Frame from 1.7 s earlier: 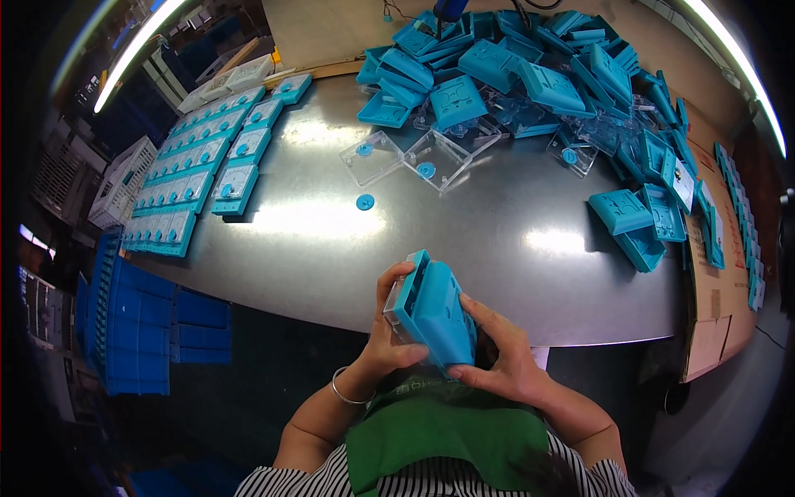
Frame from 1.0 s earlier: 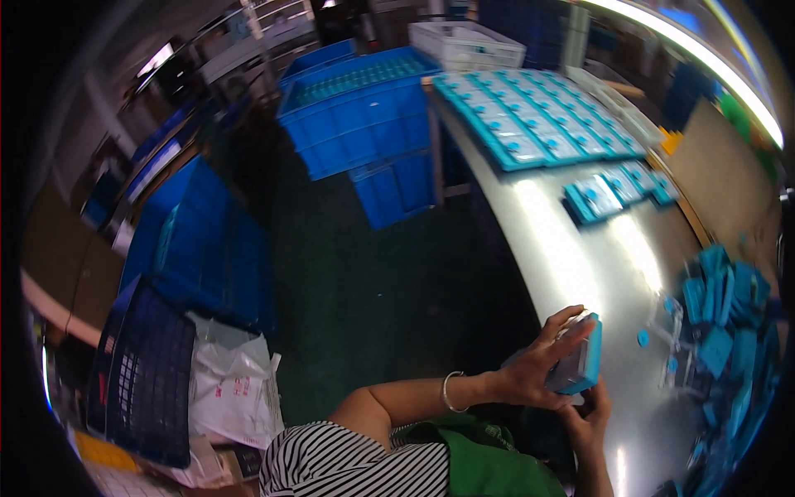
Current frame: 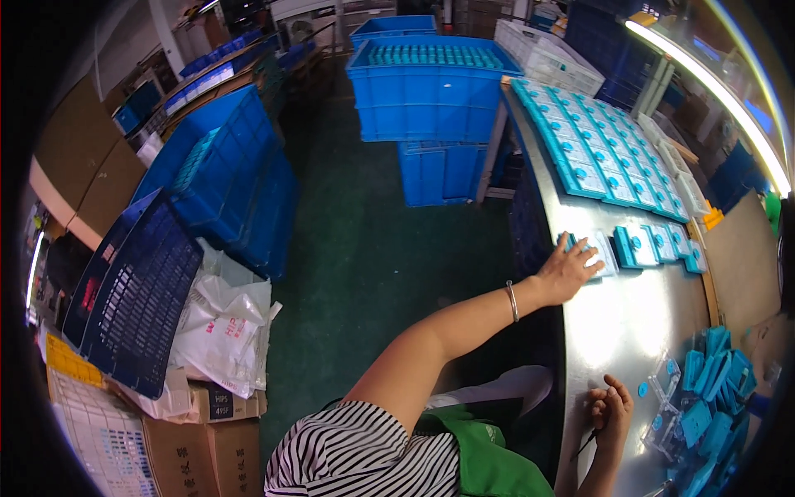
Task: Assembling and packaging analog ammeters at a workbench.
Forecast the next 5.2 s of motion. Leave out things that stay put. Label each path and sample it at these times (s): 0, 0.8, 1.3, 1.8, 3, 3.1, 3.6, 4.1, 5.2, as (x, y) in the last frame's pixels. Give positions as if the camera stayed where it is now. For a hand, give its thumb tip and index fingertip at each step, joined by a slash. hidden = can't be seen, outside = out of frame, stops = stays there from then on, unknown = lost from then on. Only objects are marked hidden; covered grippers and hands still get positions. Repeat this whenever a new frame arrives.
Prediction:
assembled teal ammeter: (591, 255) (608, 241) stops
teal ammeter with white dial: hidden hidden hidden hidden outside outside (596, 474) (610, 449) (610, 458)
clear cover with teal knob: (663, 422) (663, 422) (663, 422) (663, 422) (663, 422) (663, 422) (663, 422) (617, 482) (601, 484)
thin black hand tool: (584, 445) outside hidden hidden outside outside outside hidden outside
left hand: (579, 279)/(597, 262) (577, 236)/(594, 221) (583, 424)/(613, 422) (581, 457)/(599, 457) (577, 495)/(577, 489) outside/(575, 491) (568, 478)/(573, 470) (584, 452)/(587, 445) (589, 456)/(591, 451)
right hand: (610, 388)/(605, 379) outside/(592, 483) unknown

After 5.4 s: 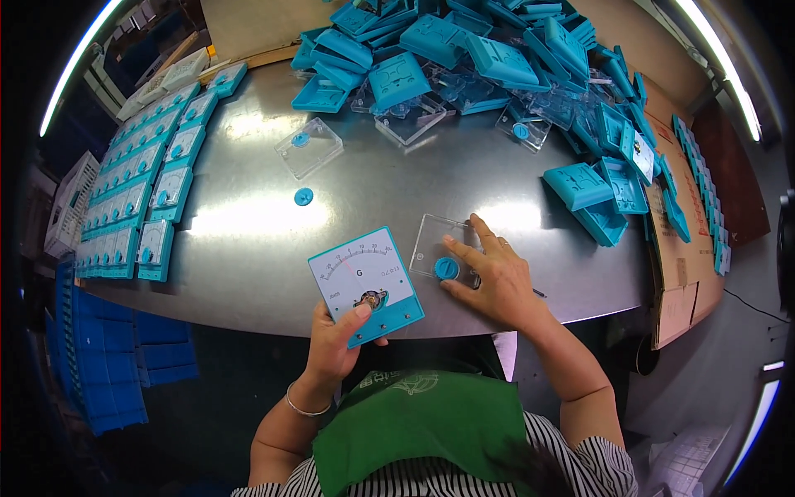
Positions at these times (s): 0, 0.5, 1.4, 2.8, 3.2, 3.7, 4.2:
teal ammeter with white dial: (365, 286) (399, 291) (433, 306) (434, 315) (432, 315) (452, 286) (409, 307)
clear cover with teal knob: (443, 248) (459, 250) (433, 286) (433, 304) (431, 304) (448, 293) (380, 295)
thin black hand tool: (538, 292) hidden hidden hidden hidden hidden (621, 264)
left hand: (364, 308)/(370, 289) (362, 293)/(388, 282) (375, 290)/(425, 291) (409, 344)/(433, 314) (407, 341)/(433, 314) (447, 334)/(413, 259) (408, 333)/(381, 245)
right hand: (451, 284)/(450, 242) (468, 295)/(469, 243) (448, 319)/(437, 275) (437, 347)/(435, 334) (437, 348)/(434, 337) (476, 331)/(491, 315) (578, 215)/(577, 190)

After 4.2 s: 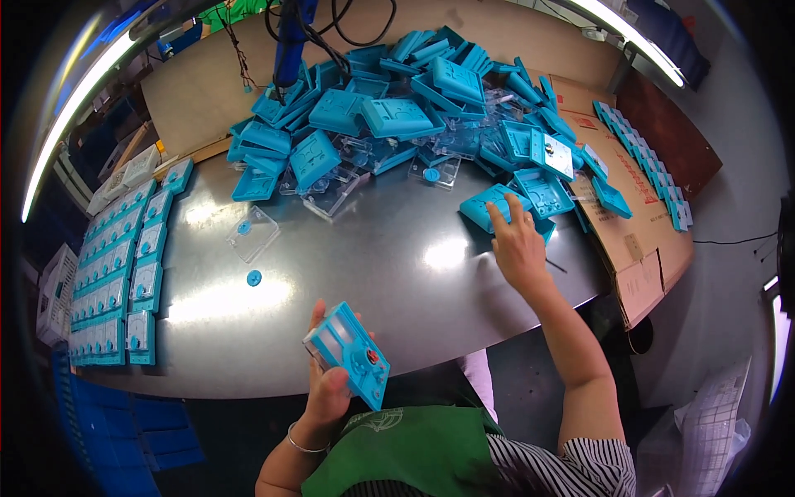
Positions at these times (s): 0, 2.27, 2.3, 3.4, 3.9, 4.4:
teal ammeter with white dial: (349, 355) (96, 424) (89, 430) hidden hidden hidden
clear cover with teal knob: (323, 349) (99, 431) (91, 436) hidden hidden hidden
teal back case: (491, 207) (119, 405) (109, 412) hidden hidden hidden
left hand: (346, 376)/(320, 308) (144, 423)/(107, 409) (136, 429)/(101, 416) unknown
right hand: (501, 235)/(492, 213) (146, 429)/(133, 393) (133, 435)/(123, 402) unknown

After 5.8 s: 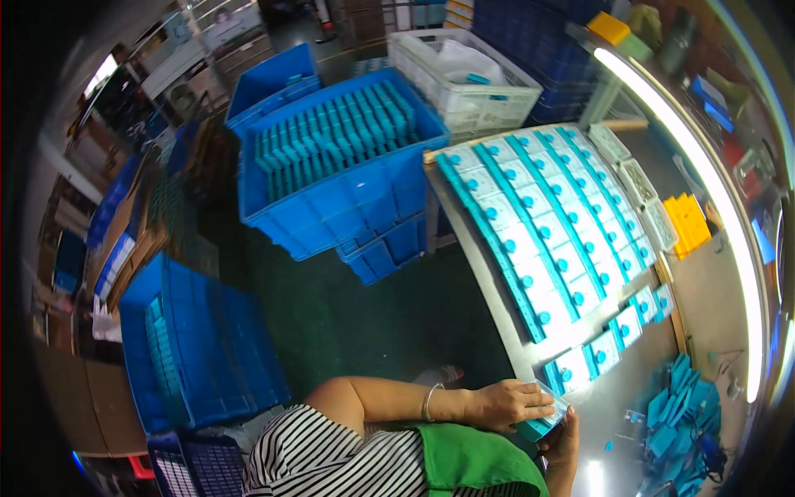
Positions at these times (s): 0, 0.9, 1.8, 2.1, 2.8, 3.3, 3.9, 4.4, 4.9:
teal ammeter with white dial: (542, 413) (625, 370) (661, 323) (672, 346) stops
clear cover with teal knob: (548, 406) (638, 367) (667, 325) (682, 351) hidden hidden hidden hidden hidden
teal back case: (533, 429) (600, 386) hidden hidden hidden hidden hidden hidden hidden
thin black hand tool: hidden (557, 486) hidden hidden hidden outside outside outside hidden
teal ammeter with white dial: hidden hidden outside outside outside outside (620, 480) (626, 476) (626, 476)
left hand: (511, 430)/(553, 411) (588, 383)/(620, 379) (646, 325)/(664, 316) (650, 390)/(665, 384) outside outside (604, 480)/(604, 476) outside outside
right hand: (575, 406)/(549, 403) (583, 449)/(577, 441) outside outside outside outside outside outside outside

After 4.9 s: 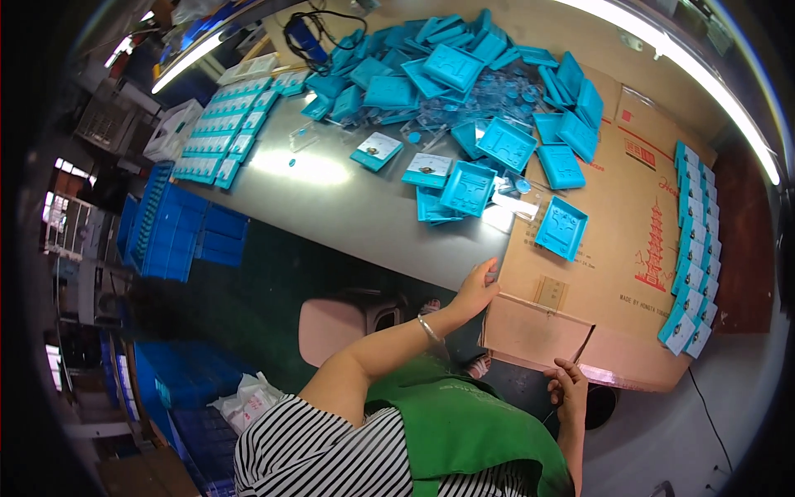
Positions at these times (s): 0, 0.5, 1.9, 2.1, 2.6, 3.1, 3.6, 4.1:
flattened printed cardboard box: (615, 242) (615, 242) (646, 267) (646, 262) (640, 254) (632, 248) (633, 254) (624, 277)
rows of teal ammeter dials: (696, 248) (696, 248) (706, 267) (699, 262) (701, 272) (704, 270) (700, 261) (698, 254)
teal back case: (562, 229) (562, 229) (553, 235) (551, 233) (544, 228) (541, 227) (537, 240) (521, 286)
left hand: (498, 287)/(496, 264) (380, 294)/(385, 282) (476, 273)/(481, 266) (479, 259)/(485, 253) (494, 224)/(498, 233) (494, 228)/(495, 242) (493, 248)/(495, 261) (492, 319)/(495, 323)
right hand: (559, 370)/(557, 362) (466, 310)/(465, 303) (700, 370)/(698, 371) (697, 353)/(692, 358) (701, 344)/(694, 359) (698, 348)/(694, 363) (693, 340)/(689, 355) (701, 324)/(698, 336)

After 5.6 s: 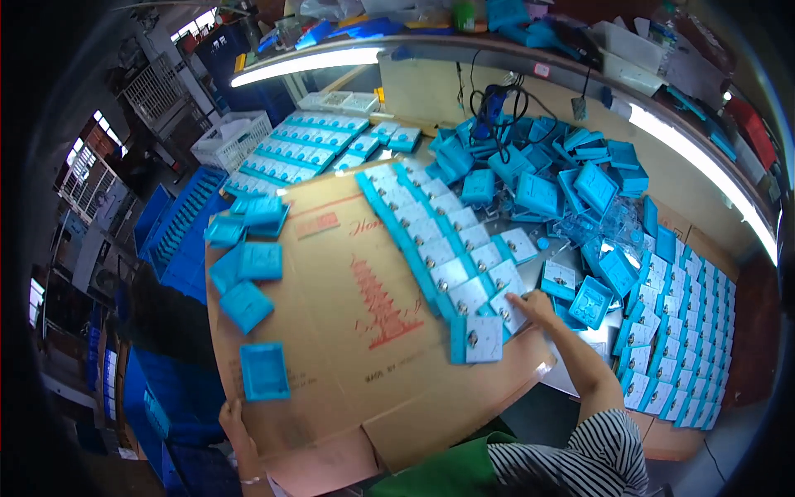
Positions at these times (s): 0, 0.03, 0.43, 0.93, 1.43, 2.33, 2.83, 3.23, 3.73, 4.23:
thin black hand tool: hidden hidden hidden hidden hidden (485, 448) (478, 454) (472, 458) (465, 463) hidden
flattened printed cardboard box: (366, 329) (368, 327) (367, 339) (354, 391) (333, 425) (327, 437) (334, 419) (313, 424) (283, 445) (207, 460)
rows of teal ammeter dials: (445, 248) (448, 246) (459, 237) (489, 270) (495, 281) stops
teal back case: (265, 372) (269, 364) (385, 271) (414, 262) (417, 287) (419, 301) hidden hidden hidden hidden
left hand: (232, 406)/(236, 412) (234, 400)/(237, 404) (216, 399)/(215, 376) (189, 436)/(189, 410) (176, 473)/(174, 446) (164, 486)/(161, 457) (167, 471)/(159, 439) (145, 473)/(133, 439) (140, 491)/(127, 460) unknown
right hand: (507, 297)/(522, 310) (510, 292)/(525, 306) (524, 308)/(547, 293) (525, 385)/(515, 395) (510, 402)/(505, 411) (496, 401)/(490, 404) (502, 395)/(494, 399) (490, 403)/(481, 405) (467, 419)/(456, 421) (403, 433)/(406, 433)

